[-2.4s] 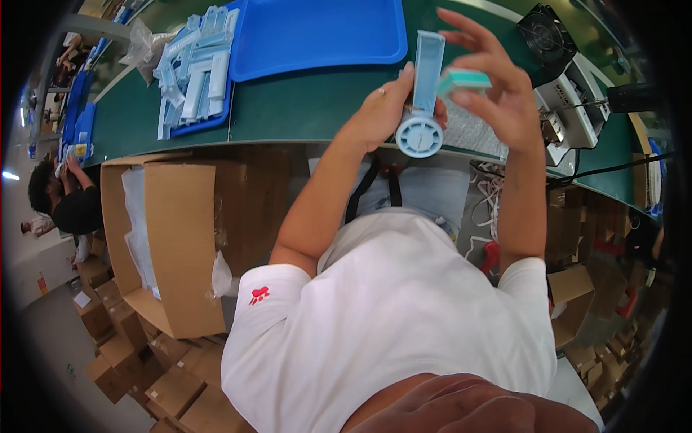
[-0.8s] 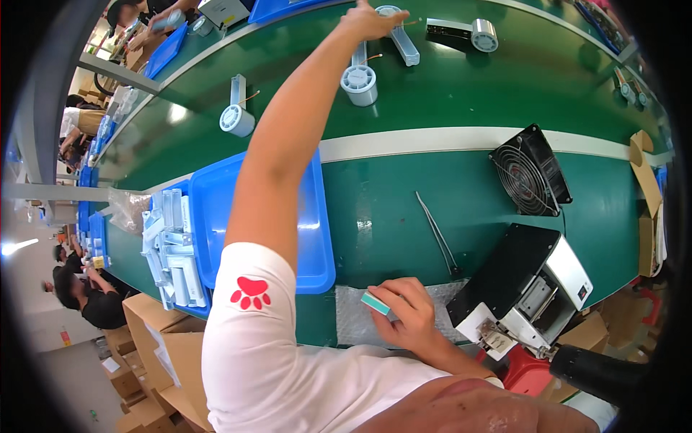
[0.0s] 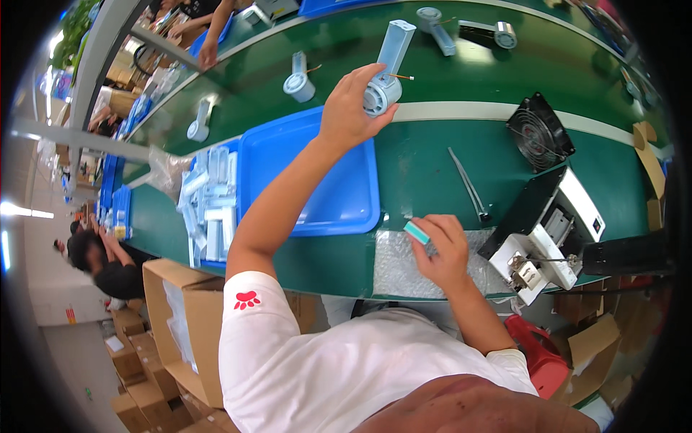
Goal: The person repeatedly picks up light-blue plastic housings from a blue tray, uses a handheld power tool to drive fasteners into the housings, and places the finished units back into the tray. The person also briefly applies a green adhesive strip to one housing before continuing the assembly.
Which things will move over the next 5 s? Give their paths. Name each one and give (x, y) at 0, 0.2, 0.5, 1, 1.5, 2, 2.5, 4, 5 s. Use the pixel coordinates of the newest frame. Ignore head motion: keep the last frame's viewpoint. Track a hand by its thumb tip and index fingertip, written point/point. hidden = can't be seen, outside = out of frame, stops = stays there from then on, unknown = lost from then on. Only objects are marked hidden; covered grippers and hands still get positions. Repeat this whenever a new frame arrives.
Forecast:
light-blue fan housing: (386, 74) (332, 123) (312, 155) (308, 169) stops
light-blue fan housing: (298, 81) (298, 81) (298, 81) (317, 73) (212, 214) (317, 231) (442, 255) (452, 259) (451, 263)
small green and white block: (417, 233) (420, 232) (419, 231) (415, 227) (265, 261) stops
black electric screwdriver: (625, 257) (625, 257) (625, 257) (625, 257) (625, 257) (625, 257) (625, 257) (571, 272) hidden
left hand: (391, 107)/(381, 68) (344, 158)/(330, 121) (323, 186)/(307, 151) (331, 78)/(312, 70) (197, 223)/(200, 202) (311, 250)/(307, 238) (407, 242)/(421, 242) (418, 252)/(432, 251) (417, 254)/(430, 252)
right hand: (413, 236)/(416, 221) (416, 234)/(420, 219) (415, 232)/(418, 219) (414, 229)/(416, 210) (276, 271)/(267, 248) (340, 253)/(338, 222) (436, 270)/(449, 246) (628, 338)/(631, 262) unknown

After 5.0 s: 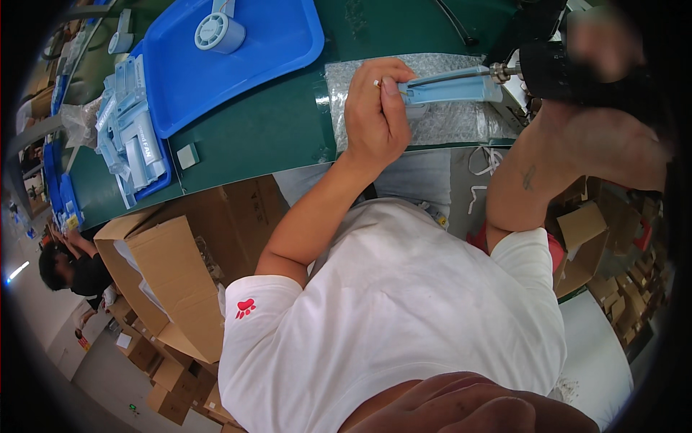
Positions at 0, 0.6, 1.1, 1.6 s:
light-blue fan housing: (441, 90) (431, 79) (429, 81) (444, 85)

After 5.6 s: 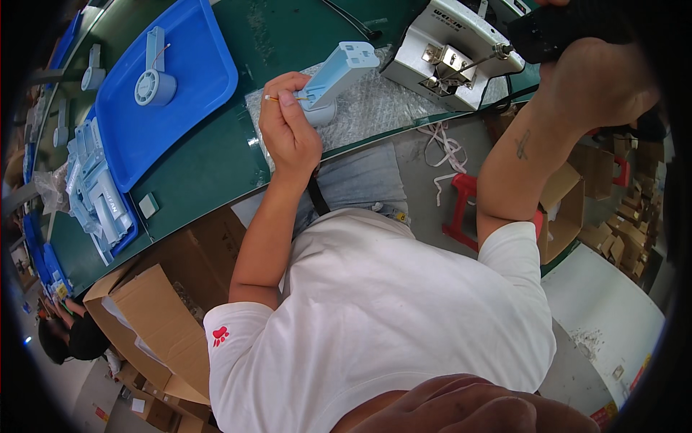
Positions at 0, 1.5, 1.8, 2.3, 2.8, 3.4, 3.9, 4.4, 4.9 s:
light-blue fan housing: (333, 81) (330, 85) (328, 82) (332, 81) (330, 83) (351, 90) (356, 92) (368, 97) (368, 97)
black electric screwdriver: (564, 27) hidden hidden hidden hidden (487, 25) (498, 49) (518, 50) (509, 47)
left hand: (283, 91)/(306, 82) (278, 90)/(301, 77) (279, 90)/(301, 80) (280, 92)/(302, 81) (286, 94)/(306, 84) (300, 95)/(319, 87) (302, 94)/(319, 88) (315, 100)/(323, 92) (307, 96)/(322, 91)

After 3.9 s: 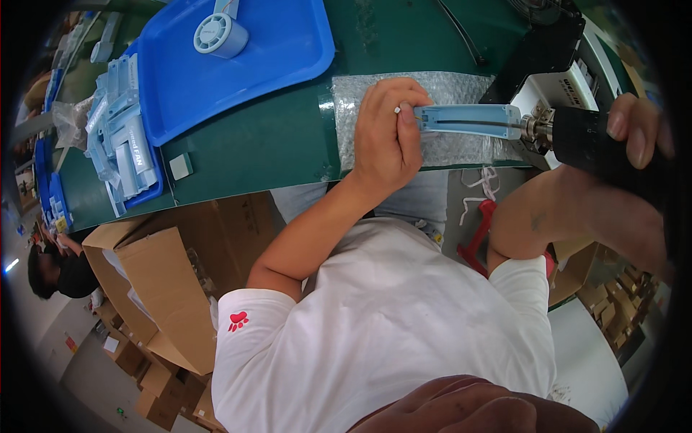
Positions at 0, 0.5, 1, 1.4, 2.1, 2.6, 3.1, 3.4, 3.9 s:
light-blue fan housing: (460, 120) (466, 127) (467, 128) (465, 127) (455, 93) hidden hidden hidden hidden
light-blue fan housing: outside outside outside outside outside outside outside hidden (445, 68)
black electric screwdriver: (603, 146) (615, 151) (609, 145) (603, 152) hidden hidden (654, 153) (661, 197) hidden
left hand: (406, 103)/(421, 100) (415, 112)/(426, 107) (412, 107)/(424, 105) (410, 107)/(423, 103) (377, 57)/(392, 59) outside outside outside (384, 61)/(393, 72)

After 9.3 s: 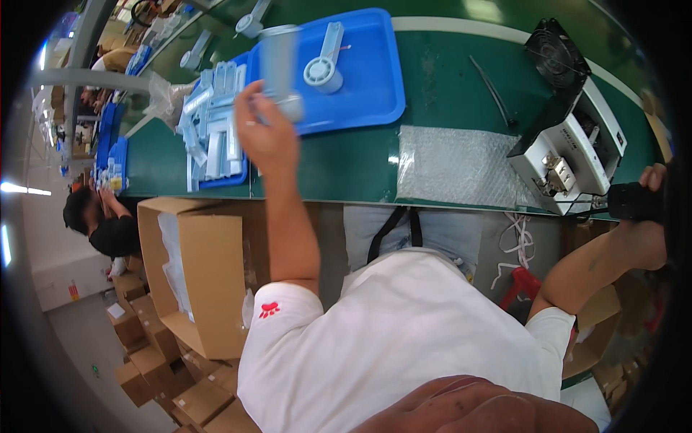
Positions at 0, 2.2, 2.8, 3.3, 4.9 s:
light-blue fan housing: (281, 76) outside outside outside hidden
light-blue fan housing: (252, 19) (252, 19) (252, 19) (252, 19) (499, 154)
black electric screwdriver: hidden hidden (656, 233) (641, 249) (618, 199)
left hand: (271, 94)/(276, 86) (444, 10)/outside outside outside (470, 149)/(479, 146)

